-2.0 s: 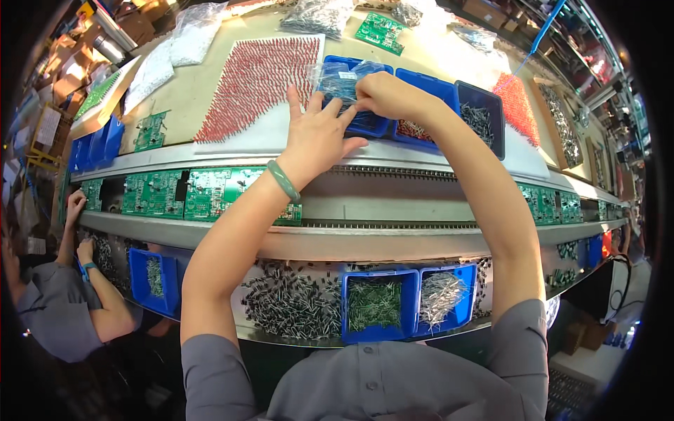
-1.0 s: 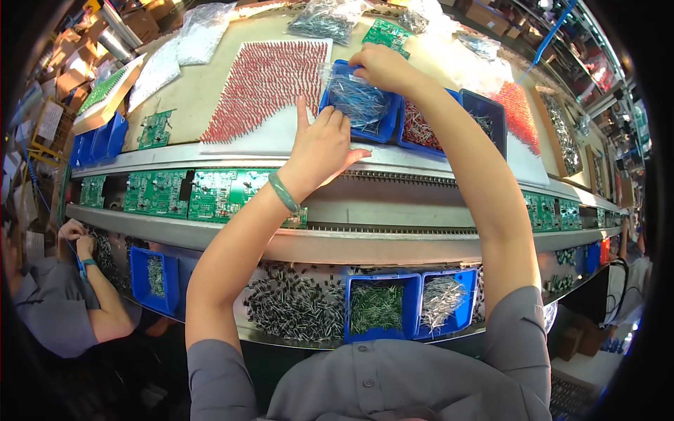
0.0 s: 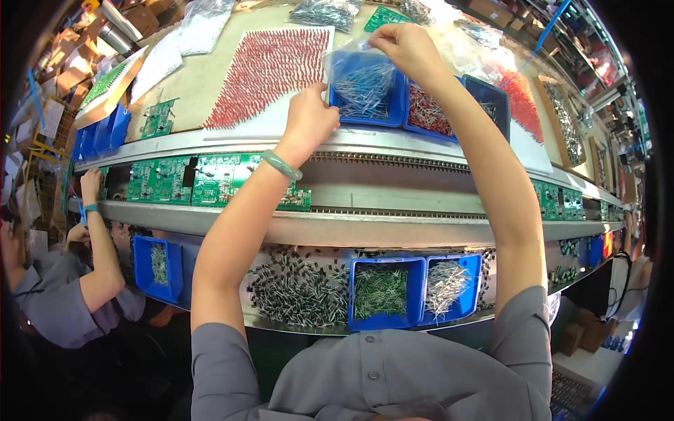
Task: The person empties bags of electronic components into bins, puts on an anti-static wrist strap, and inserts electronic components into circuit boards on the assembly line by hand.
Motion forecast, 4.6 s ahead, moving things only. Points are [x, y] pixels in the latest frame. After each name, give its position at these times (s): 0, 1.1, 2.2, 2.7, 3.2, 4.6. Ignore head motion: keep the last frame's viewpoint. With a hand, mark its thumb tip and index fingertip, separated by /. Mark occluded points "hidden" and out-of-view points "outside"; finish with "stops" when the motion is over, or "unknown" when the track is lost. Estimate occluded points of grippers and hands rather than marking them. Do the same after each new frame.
clear plastic component bag: [361, 76] [374, 38] [486, 39] hidden hidden hidden
green circuit board: [245, 180] [245, 180] [245, 180] [245, 180] [311, 183] [430, 186]
left hand: [332, 107]/[326, 88] [346, 60]/[343, 53] [361, 84]/[358, 71] [226, 161]/[197, 140] [278, 213]/[257, 189] [471, 213]/[465, 164]
right hand: [372, 39]/[373, 38] [420, 16]/[412, 16] [485, 43]/[498, 42] [514, 241]/[515, 228] [531, 232]/[532, 222] [548, 125]/[522, 112]

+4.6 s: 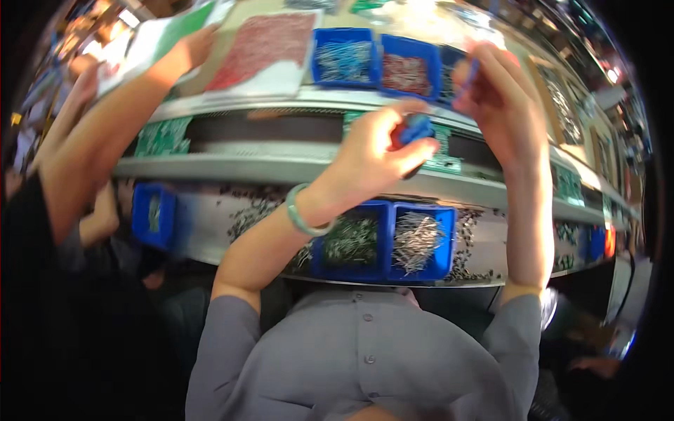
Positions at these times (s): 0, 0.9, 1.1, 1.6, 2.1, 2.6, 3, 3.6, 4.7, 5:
left hand: [426, 148]/[419, 105] [414, 242]/[435, 217] [426, 237]/[451, 218] [451, 237]/[469, 206] [375, 104]/[385, 86] [337, 100]/[340, 90] [424, 147]/[431, 128] [470, 175]/[474, 148] [271, 83]/[270, 75] [297, 73]/[300, 67]
right hand: [487, 53]/[464, 49] [443, 172]/[401, 172] [457, 171]/[414, 138] [397, 186]/[396, 172] [503, 164]/[502, 159] [493, 96]/[491, 94] [485, 82]/[481, 79] [424, 132]/[424, 129] [496, 94]/[498, 92] [499, 95]/[505, 96]

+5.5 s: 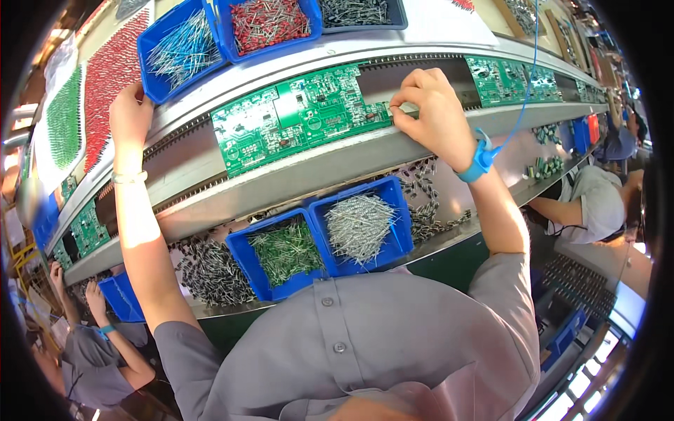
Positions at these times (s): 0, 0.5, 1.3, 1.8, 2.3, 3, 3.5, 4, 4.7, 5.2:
left hand: [147, 90]/[143, 85] [147, 91]/[142, 91] [254, 148]/[251, 143] [258, 147]/[254, 143] [260, 147]/[258, 144] [191, 42]/[188, 36] [179, 38]/[181, 32] [202, 113]/[195, 115] [225, 154]/[222, 139] [212, 126]/[207, 104]
right hand: [399, 107]/[399, 103] [399, 102]/[398, 101] [338, 99]/[351, 85] [183, 47]/[183, 44] [184, 27]/[180, 26] [308, 94]/[302, 80] [311, 88]/[307, 77] [306, 85]/[306, 76] [308, 83]/[309, 80] [301, 73]/[308, 68]

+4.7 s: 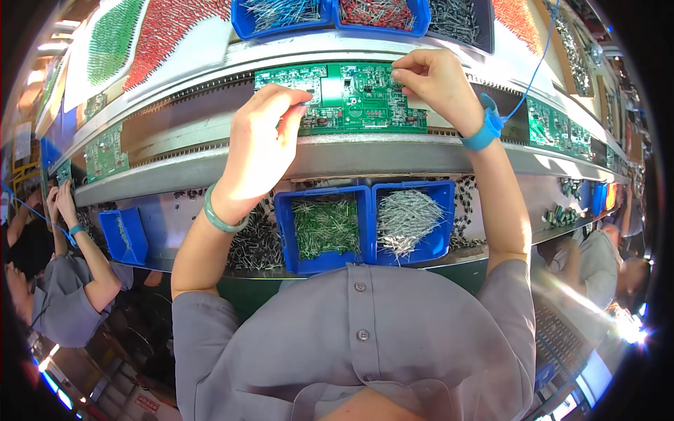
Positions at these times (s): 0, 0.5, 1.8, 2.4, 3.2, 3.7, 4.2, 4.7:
left hand: [304, 110]/[306, 94] [292, 79]/[294, 57] [290, 84]/[284, 69] [310, 71]/[312, 64] outside outside [298, 82]/[307, 78] [313, 80]/[316, 69]
right hand: [397, 73]/[396, 71] [394, 61]/[399, 59] outside [412, 56]/[407, 51] [410, 84]/[405, 79] [421, 71]/[411, 64] [441, 10]/[439, 9] [441, 7]/[442, 4]

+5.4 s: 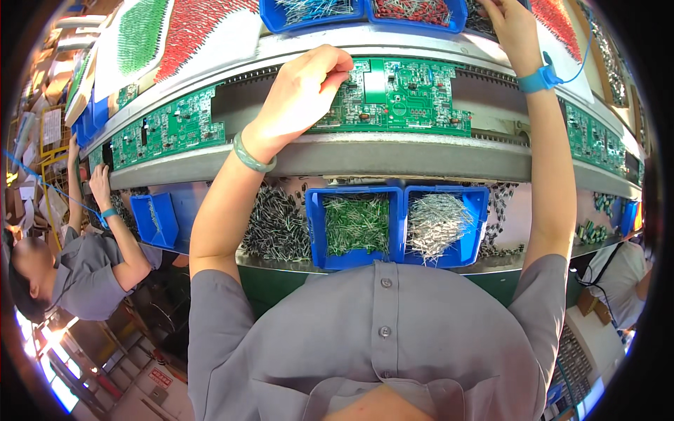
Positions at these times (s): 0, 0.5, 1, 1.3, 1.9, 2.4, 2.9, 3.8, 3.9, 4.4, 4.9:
right hand: outside [486, 3]/outside [456, 88]/[451, 78] [456, 93]/[453, 86] [455, 94]/[450, 86] [445, 98]/[435, 89] [516, 186]/[517, 180] [496, 206]/[497, 196] [496, 206]/[497, 199] [502, 206]/[504, 204] [517, 202]/[515, 194]

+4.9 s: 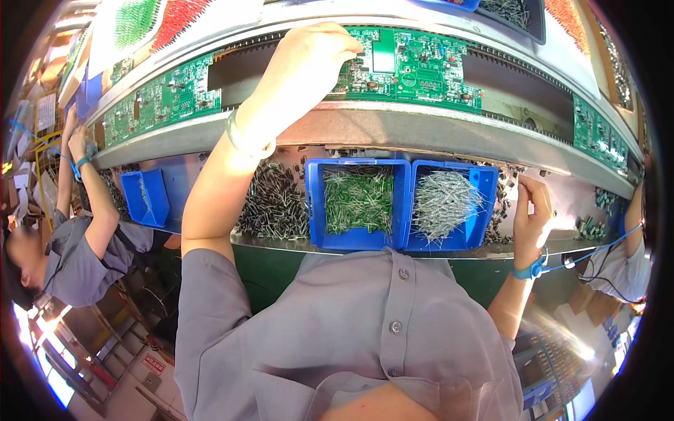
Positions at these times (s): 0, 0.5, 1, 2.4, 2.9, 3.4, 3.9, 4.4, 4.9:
blue bin of green components: [357, 203] [357, 203] [357, 203] [357, 203] [357, 203] [357, 203] [357, 203] [352, 200] [247, 217]
blue bin of white components: [451, 206] [451, 206] [451, 206] [451, 206] [451, 206] [451, 206] [448, 205] [442, 216] [391, 194]
left hand: [353, 53]/[356, 47] [374, 62]/[389, 55] [282, 175]/[285, 170] [284, 141]/[286, 135] [342, 49]/[344, 39] [341, 56]/[350, 44] [363, 39]/[356, 42] [317, 192]/[306, 195] [181, 179]/[190, 178]
right hand: [524, 187]/[522, 178] [512, 115]/[511, 104] [468, 57]/[462, 51] [488, 211]/[494, 187] [493, 203]/[494, 179] [492, 209]/[494, 187] [489, 196]/[490, 174] [486, 198]/[484, 177] [463, 203]/[449, 199]

